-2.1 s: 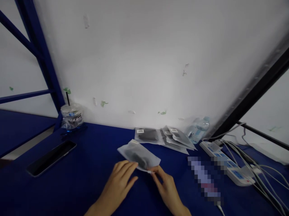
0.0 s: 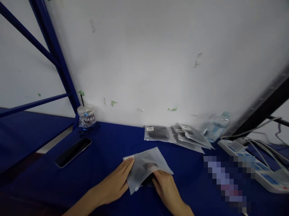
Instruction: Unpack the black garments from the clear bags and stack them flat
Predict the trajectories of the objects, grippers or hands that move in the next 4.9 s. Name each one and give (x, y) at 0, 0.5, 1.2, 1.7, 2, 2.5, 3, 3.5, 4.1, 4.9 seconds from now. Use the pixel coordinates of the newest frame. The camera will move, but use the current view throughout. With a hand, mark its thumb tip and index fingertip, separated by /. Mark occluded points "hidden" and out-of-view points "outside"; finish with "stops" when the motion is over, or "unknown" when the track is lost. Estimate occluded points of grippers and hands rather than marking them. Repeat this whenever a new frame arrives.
frosted clear zip bag: (146, 167) (128, 143) (119, 133) stops
black garment: (148, 173) (152, 188) (146, 181) (146, 181) (152, 169) (147, 165) (148, 184) (146, 175) (149, 174) (149, 174)
left hand: (125, 178)/(135, 160) (112, 150)/(119, 143) (136, 173)/(134, 165) (131, 175)/(131, 174) (126, 159)/(126, 153) (114, 162)/(120, 159) (105, 185)/(116, 174) (122, 142)/(124, 138) (127, 183)/(132, 163) (125, 182)/(130, 163)
right hand: (157, 176)/(146, 169) (158, 207)/(152, 188) (168, 174)/(163, 172) (165, 172)/(162, 167) (189, 161)/(192, 155) (179, 172)/(174, 167) unknown

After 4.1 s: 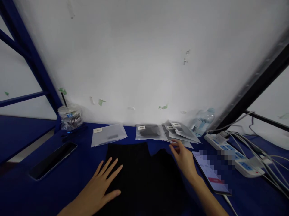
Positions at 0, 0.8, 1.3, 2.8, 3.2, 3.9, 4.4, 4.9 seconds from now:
frosted clear zip bag: (149, 131) (149, 132) (139, 141) (139, 152) (138, 154) (118, 141) (107, 134) (107, 134)
black garment: (150, 131) (150, 131) (140, 141) (140, 154) (139, 157) (135, 177) (131, 183) (143, 184)
left hand: (118, 188)/(123, 166) (115, 188)/(121, 166) (117, 169)/(118, 155) (119, 164)/(123, 166) (124, 167)/(127, 166) unknown
right hand: (169, 148)/(167, 147) (159, 141)/(156, 137) (151, 142)/(149, 140) (153, 161)/(148, 155) (144, 161)/(138, 156) (137, 188)/(130, 181) (116, 202)/(122, 190) (167, 164)/(167, 157)

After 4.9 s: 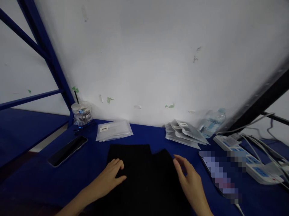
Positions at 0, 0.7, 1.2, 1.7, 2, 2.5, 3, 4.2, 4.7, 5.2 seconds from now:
black garment: (148, 179) (147, 166) (142, 171) (142, 180) (140, 176) (147, 174) (154, 162) stops
left hand: (125, 174)/(122, 172) (114, 152)/(116, 145) (99, 170)/(104, 166) (98, 191)/(108, 181) (115, 157)/(121, 156) (122, 184)/(128, 165) (122, 192)/(129, 170) unknown
right hand: (172, 162)/(172, 155) (177, 154)/(177, 151) (176, 169)/(173, 168) (180, 182)/(174, 174) (153, 155)/(149, 154) (172, 169)/(169, 165) (162, 170)/(161, 154) (170, 178)/(165, 171) (155, 173)/(160, 154) (200, 138)/(197, 134)

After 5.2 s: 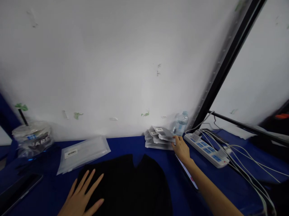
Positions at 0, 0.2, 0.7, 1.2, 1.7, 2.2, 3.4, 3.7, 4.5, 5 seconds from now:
frosted clear zip bag: (165, 133) (165, 133) (126, 167) (123, 177) (121, 179) (122, 177) (83, 155) stops
black garment: (166, 133) (166, 133) (123, 167) (123, 180) (118, 183) (120, 183) (130, 207) (117, 210) (127, 184) (115, 188)
left hand: (99, 198)/(102, 175) (100, 197)/(102, 175) (102, 180)/(112, 192) (110, 192)/(105, 213) (102, 194)/outside (105, 193)/outside unknown
right hand: (173, 141)/(171, 138) (172, 139)/(169, 138) (139, 174)/(133, 173) (113, 215)/(103, 212) (150, 179)/(146, 178) (137, 198)/(124, 189) outside/(120, 214) (126, 212)/(123, 211) (162, 161)/(159, 161) (146, 162)/(146, 162)

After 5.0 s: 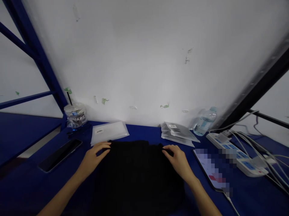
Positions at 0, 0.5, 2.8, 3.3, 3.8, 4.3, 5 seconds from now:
frosted clear zip bag: (181, 131) (181, 131) (178, 130) (144, 152) (143, 157) (142, 156) (142, 160)
black garment: (137, 160) (139, 176) (141, 173) stops
black garment: (182, 131) (182, 131) (178, 131) (143, 153) (143, 158) (143, 160) (143, 165)
left hand: (110, 150)/(111, 148) (88, 207)/(101, 200) unknown
right hand: (163, 148)/(162, 149) (183, 184)/(179, 182) (182, 135)/(180, 135) (154, 156)/(150, 154) (137, 173)/(129, 167) (168, 161)/(162, 153) (149, 172)/(142, 161)

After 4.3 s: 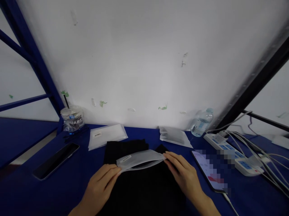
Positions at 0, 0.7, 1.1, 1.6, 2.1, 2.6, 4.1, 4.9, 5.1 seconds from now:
frosted clear zip bag: (141, 160) (141, 163) (139, 168) (113, 132) (107, 135) stops
black garment: (143, 163) (142, 168) (140, 171) (136, 181) (131, 179) (140, 174) (141, 179) (140, 174) (138, 175)
left hand: (117, 172)/(123, 169) (124, 180)/(132, 177) (117, 159)/(127, 171) (105, 125)/(109, 125) (118, 170)/(119, 170) (121, 178)/(121, 178) (91, 195)/(101, 184) (117, 153)/(123, 145) (125, 161)/(129, 149)
right hand: (167, 163)/(161, 155) (149, 175)/(141, 165) (147, 178)/(137, 170) (134, 197)/(128, 191) (137, 181)/(133, 178) (155, 168)/(157, 154) (178, 176)/(174, 171) (166, 160)/(159, 153) (169, 158)/(164, 154)

